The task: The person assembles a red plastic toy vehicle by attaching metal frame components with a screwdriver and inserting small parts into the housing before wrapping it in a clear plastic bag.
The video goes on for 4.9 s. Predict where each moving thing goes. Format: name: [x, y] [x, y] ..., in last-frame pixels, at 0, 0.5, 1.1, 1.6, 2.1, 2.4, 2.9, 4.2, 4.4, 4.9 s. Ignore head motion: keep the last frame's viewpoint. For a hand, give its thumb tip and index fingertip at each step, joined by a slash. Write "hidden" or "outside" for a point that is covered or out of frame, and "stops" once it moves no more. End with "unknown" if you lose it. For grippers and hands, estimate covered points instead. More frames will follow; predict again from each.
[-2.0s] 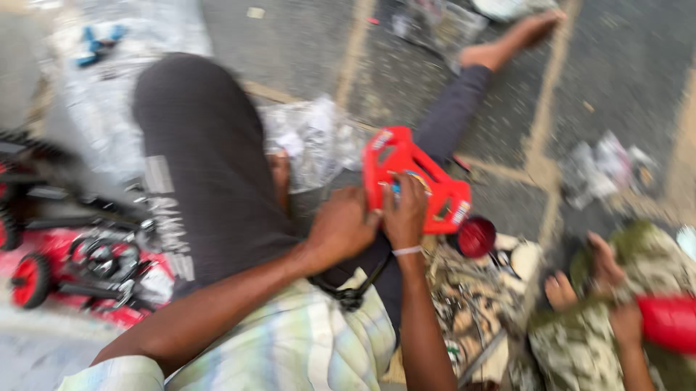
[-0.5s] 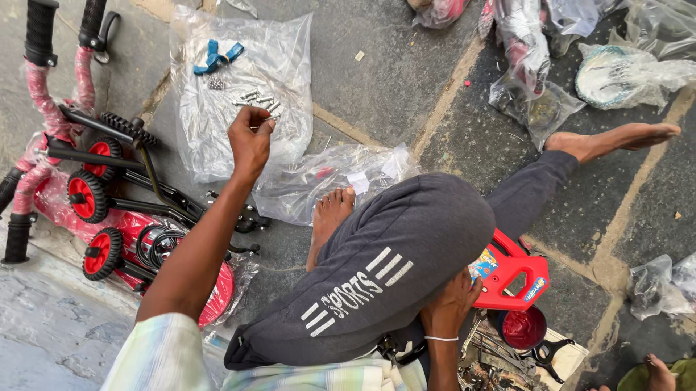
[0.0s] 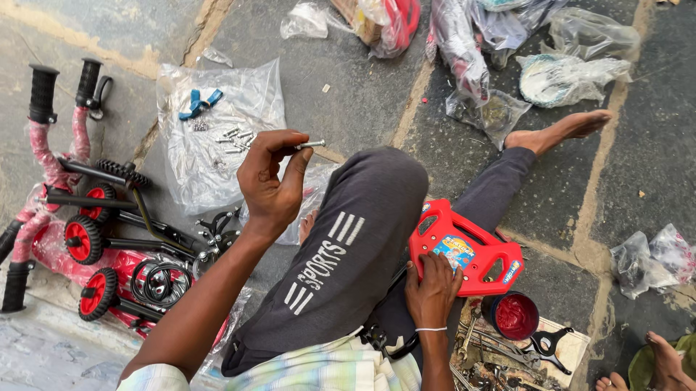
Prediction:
red plastic backrest with black metal frame: [462, 250] [453, 259] [457, 253] [457, 253] [454, 253] [463, 252] [491, 252] [500, 268] [499, 259] [358, 134]
silver bolt: [310, 143] [430, 231] [426, 261] [424, 263] [425, 264] [485, 284] [505, 287] [516, 299] [512, 290] hidden
left hand: [306, 150]/[298, 137] [426, 233]/[427, 226] [427, 248]/[413, 257] [420, 248]/[423, 247] [421, 247]/[413, 258] [435, 268]/[436, 257] [455, 276]/[459, 251] [475, 252]/[465, 267] [470, 244]/[465, 263] [339, 99]/[355, 90]
right hand: [411, 264]/[423, 256] [429, 265]/[437, 258] [429, 266]/[430, 265] [426, 266]/[426, 265] [428, 269]/[432, 265] [491, 290]/[494, 284] [508, 294]/[512, 294] [465, 277]/[442, 264] [444, 269]/[427, 264] [428, 260]/[425, 257]

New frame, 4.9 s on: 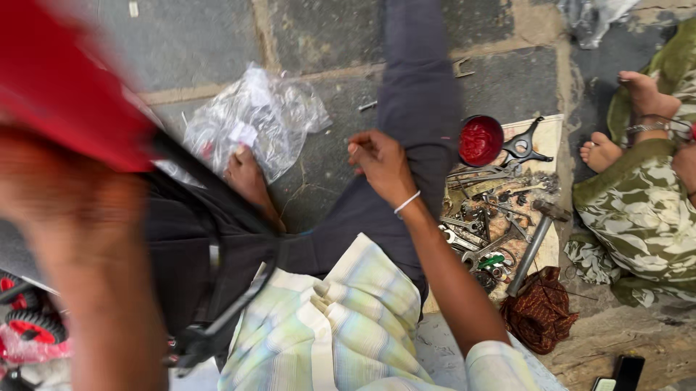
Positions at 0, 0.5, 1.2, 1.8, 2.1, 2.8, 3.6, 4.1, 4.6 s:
red plastic backrest with black metal frame: [65, 92] [20, 133] [24, 116] [242, 117] [258, 162] [242, 151] [244, 152] [252, 154] [251, 159]
silver bolt: hidden hidden [33, 104] [269, 156] [261, 174] [253, 166] [257, 166] hidden hidden
left hand: outside [37, 112]/[70, 132] [97, 127]/[145, 133] [292, 181]/[327, 174] [263, 229]/[253, 175] [260, 206]/[249, 175] [260, 207]/[246, 176] [267, 206]/[256, 177] [268, 208]/[250, 169]
right hand: [353, 147]/[350, 144] [371, 122]/[374, 124] [372, 85]/[380, 76] outside [261, 19]/[270, 30] [255, 171]/[253, 160] [254, 154]/[274, 164] [259, 158]/[276, 165] [270, 145]/[286, 167]

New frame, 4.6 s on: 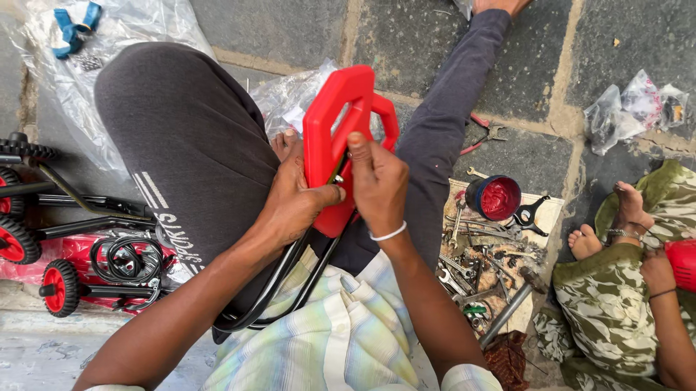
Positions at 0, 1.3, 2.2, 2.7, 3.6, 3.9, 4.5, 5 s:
red plastic backrest with black metal frame: [343, 141] [356, 151] [371, 154] [365, 167] [362, 163] [357, 162] [369, 137] [360, 145]
silver bolt: hidden [362, 161] [364, 146] [359, 157] [354, 154] [348, 153] [370, 162] [354, 170]
small silver wrench: hidden hidden hidden [562, 253] [562, 253] [519, 247] [520, 273] [498, 191]
left hand: [343, 191]/[336, 150] [344, 208]/[342, 170] [345, 205]/[355, 169] [341, 211]/[346, 162] [337, 209]/[336, 168] [333, 205]/[334, 165] [343, 212]/[335, 176] [324, 222]/[309, 185]
right hand: [361, 135]/[362, 159] [350, 191]/[361, 188] [389, 199]/[397, 192] [371, 190]/[366, 207] [477, 210]/[466, 210] [512, 243]/[515, 244] [542, 252]/[540, 254] [484, 199]/[483, 190]

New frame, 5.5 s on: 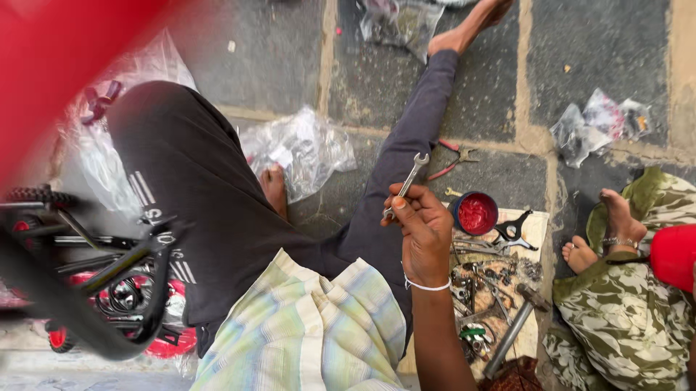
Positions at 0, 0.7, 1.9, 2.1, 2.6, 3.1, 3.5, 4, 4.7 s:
red plastic backrest with black metal frame: [65, 65] [408, 145] [502, 187] [499, 183] [503, 177] [497, 176] [506, 179] [515, 182] [560, 265]
small silver wrench: [407, 185] [552, 30] [315, 148] [312, 146] [308, 167] [348, 172] hidden hidden hidden
left hand: [181, 117]/[169, 87] [375, 161]/[382, 172] [327, 159]/[334, 158] [333, 175]/[333, 159] [345, 182]/[335, 162] [358, 203]/[353, 196] [361, 217]/[360, 199] [361, 198]/[364, 179] [333, 163]/[330, 157]
right hand: [403, 200]/[398, 189] [527, 64]/[523, 57] [578, 85]/[543, 95] [568, 80]/[535, 89] [568, 73]/[534, 87] [557, 72]/[530, 85] [567, 69]/[538, 86] [580, 82]/[544, 94] [691, 214]/[655, 182]

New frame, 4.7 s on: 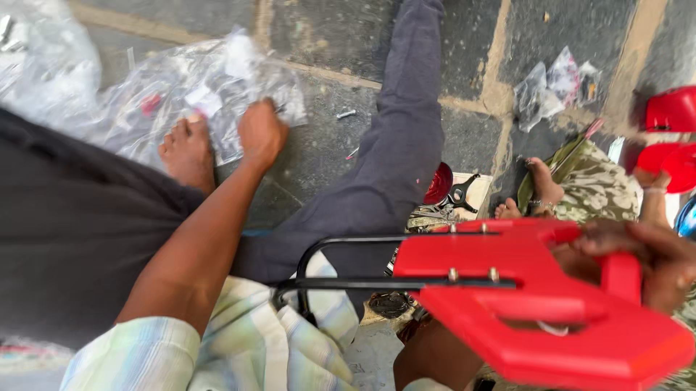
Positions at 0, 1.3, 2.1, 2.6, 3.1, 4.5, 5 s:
red plastic backrest with black metal frame: [533, 288] [498, 238] [539, 227] [473, 179] [332, 141] [370, 155] [368, 151]
long screwdriver with pink handle: hidden hidden hidden [428, 279] [428, 279] [457, 311] [456, 307]
left hand: [275, 120]/[272, 111] [316, 149]/[308, 138] [382, 289]/[383, 267] [355, 247]/[395, 191] [302, 199]/[280, 205] [312, 232]/[318, 203] [314, 230]/[321, 208]
right hand: [672, 270]/[640, 222] [606, 192]/[568, 173] [659, 169]/[604, 150] [574, 89]/[531, 87] [300, 36]/[309, 43] outside/[504, 367] outside/[535, 378]

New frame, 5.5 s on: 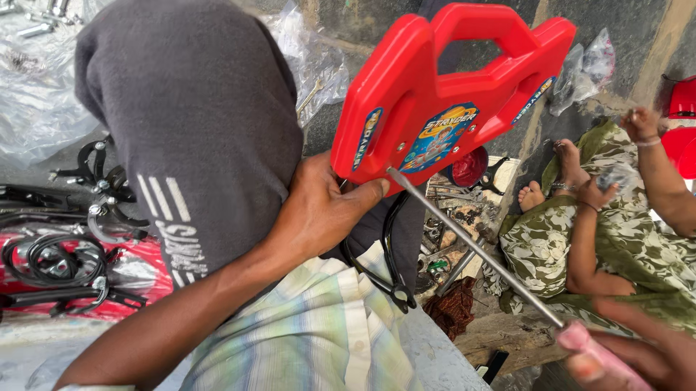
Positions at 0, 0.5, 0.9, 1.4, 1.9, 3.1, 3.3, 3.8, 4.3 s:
long screwdriver with pink handle: [513, 282] [501, 278] [495, 271] [519, 258] [541, 262] [529, 284] [500, 272] [503, 259] [493, 269]
left hand: [387, 186]/[390, 163] [384, 182]/[389, 169] [389, 183]/[391, 179] [392, 175]/[388, 172] [392, 173]/[385, 172] [397, 184]/[392, 186] [393, 187]/[392, 182] [389, 181]/[388, 181] [396, 188]/[393, 189]
right hand: [580, 357]/[584, 331] [587, 346]/[575, 349] [556, 358]/[577, 343] [559, 304]/[582, 287] [585, 327]/[597, 311] [563, 336]/[568, 319] [567, 350]/[591, 335] [578, 332]/[600, 317] [538, 358]/[547, 322]

